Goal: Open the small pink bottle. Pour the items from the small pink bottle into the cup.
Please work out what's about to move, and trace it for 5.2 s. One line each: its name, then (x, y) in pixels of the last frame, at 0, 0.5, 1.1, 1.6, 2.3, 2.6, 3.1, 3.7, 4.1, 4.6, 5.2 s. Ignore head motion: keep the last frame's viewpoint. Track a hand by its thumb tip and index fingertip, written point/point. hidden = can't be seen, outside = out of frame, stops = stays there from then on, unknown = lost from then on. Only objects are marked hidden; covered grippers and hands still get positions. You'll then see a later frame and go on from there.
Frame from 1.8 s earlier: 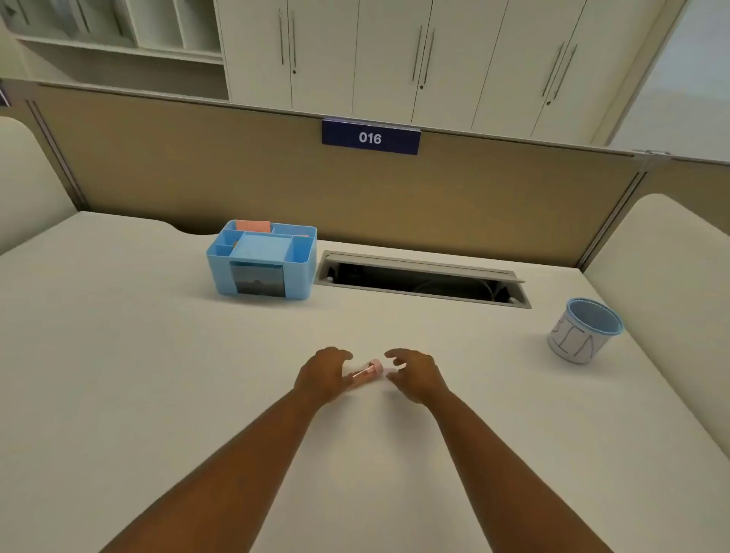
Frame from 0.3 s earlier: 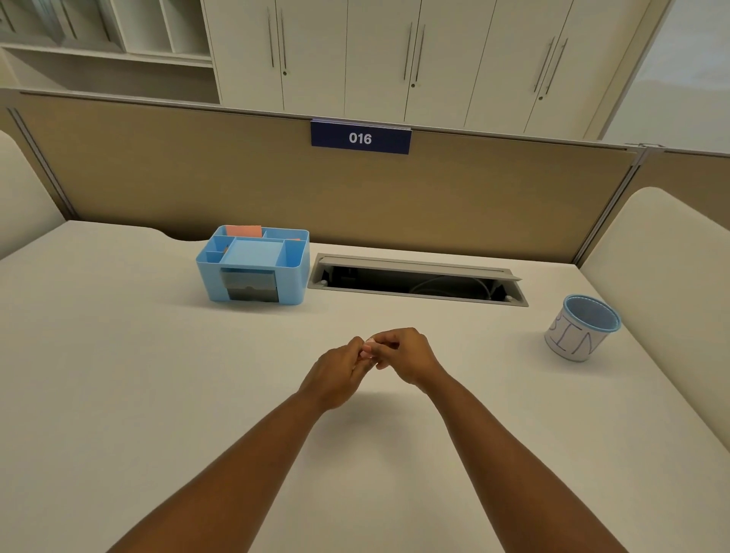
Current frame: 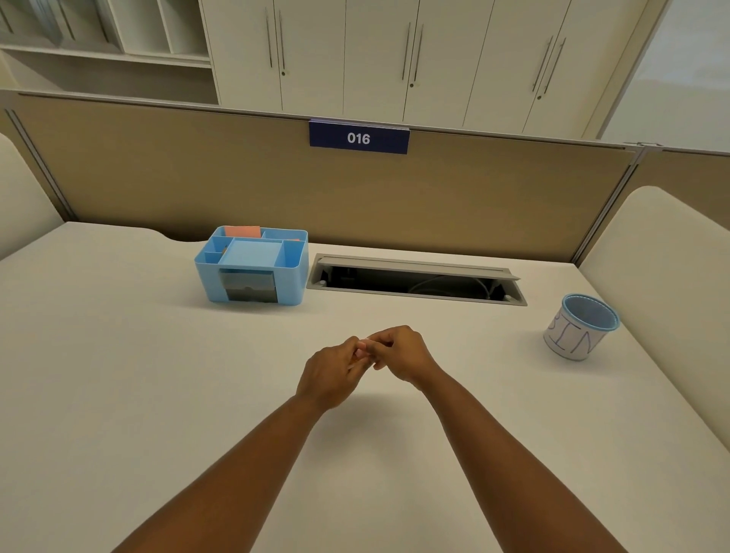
small clear pink bottle: (359, 351) (357, 345) (342, 343) (338, 344) (354, 338) (389, 330) (507, 319) (608, 292) (606, 306) (599, 302) (599, 306)
pink bottle cap: (371, 342) (375, 336) (390, 365) (378, 387) stops
small orange pieces: hidden hidden (343, 345) (340, 346) (353, 340) (386, 333) (504, 316) (606, 293) (591, 313) (587, 322) (587, 322)
left hand: (368, 349)/(362, 350) (369, 354)/(359, 351) (354, 345)/(340, 330) (352, 348)/(339, 336) (367, 341)/(350, 326) (402, 331)/(386, 320) (517, 318)/(506, 305) (572, 337)/(571, 296) (545, 341)/(573, 301) (546, 349)/(573, 305) (547, 351)/(572, 306)
right hand: (360, 339)/(361, 346) (369, 334)/(370, 331) (383, 365)/(384, 355) (375, 389)/(372, 380) (424, 355)/(431, 343) (511, 340)/(505, 334) (529, 320)/(513, 324) (622, 296)/(626, 297) (619, 302)/(629, 293) (602, 294)/(624, 282) (601, 297)/(614, 288)

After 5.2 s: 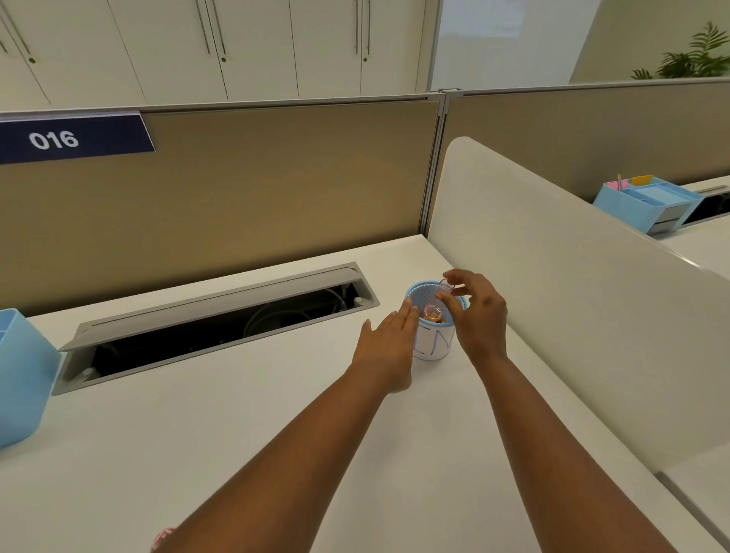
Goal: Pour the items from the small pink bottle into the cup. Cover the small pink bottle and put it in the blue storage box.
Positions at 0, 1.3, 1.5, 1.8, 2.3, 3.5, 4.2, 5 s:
small clear pink bottle: (439, 299) (348, 295) (251, 314) (107, 365) (10, 398) (192, 415) (328, 360) (398, 308)
left hand: (401, 370)/(415, 303) (362, 311)/(360, 295) (268, 322)/(269, 311) (114, 371)/(112, 356) (21, 409)/(18, 388) (187, 406)/(198, 415) (320, 359)/(327, 362) (404, 310)/(390, 300)
right hand: (438, 288)/(449, 271) (369, 310)/(358, 313) (295, 348)/(281, 363) outside/(178, 484) (104, 523)/(126, 465) (197, 434)/(170, 429) (336, 354)/(339, 356) (434, 291)/(435, 295)

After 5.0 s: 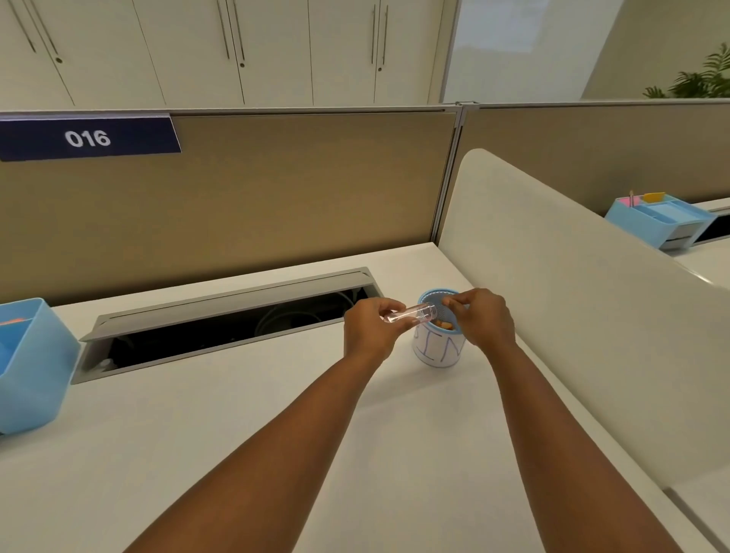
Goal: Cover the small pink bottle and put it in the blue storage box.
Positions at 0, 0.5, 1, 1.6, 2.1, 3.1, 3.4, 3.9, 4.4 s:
small clear pink bottle: (411, 314) (405, 313) (230, 327) outside (4, 490) (26, 488) (33, 488) (12, 463) outside
pink bottle cap: (185, 530) (185, 530) (185, 530) (159, 529) (105, 429) (85, 452) (94, 453) (88, 436) (5, 371)
left hand: (417, 315)/(403, 306) (400, 317)/(392, 305) (223, 332)/(235, 334) outside outside (17, 493)/(16, 474) (30, 492)/(23, 478) outside outside
right hand: (446, 299)/(446, 303) (463, 294)/(454, 278) outside/(210, 503) (134, 549)/(144, 524) (59, 466)/(63, 422) (53, 486)/(63, 435) (61, 489)/(75, 438) (37, 458)/(69, 429) outside

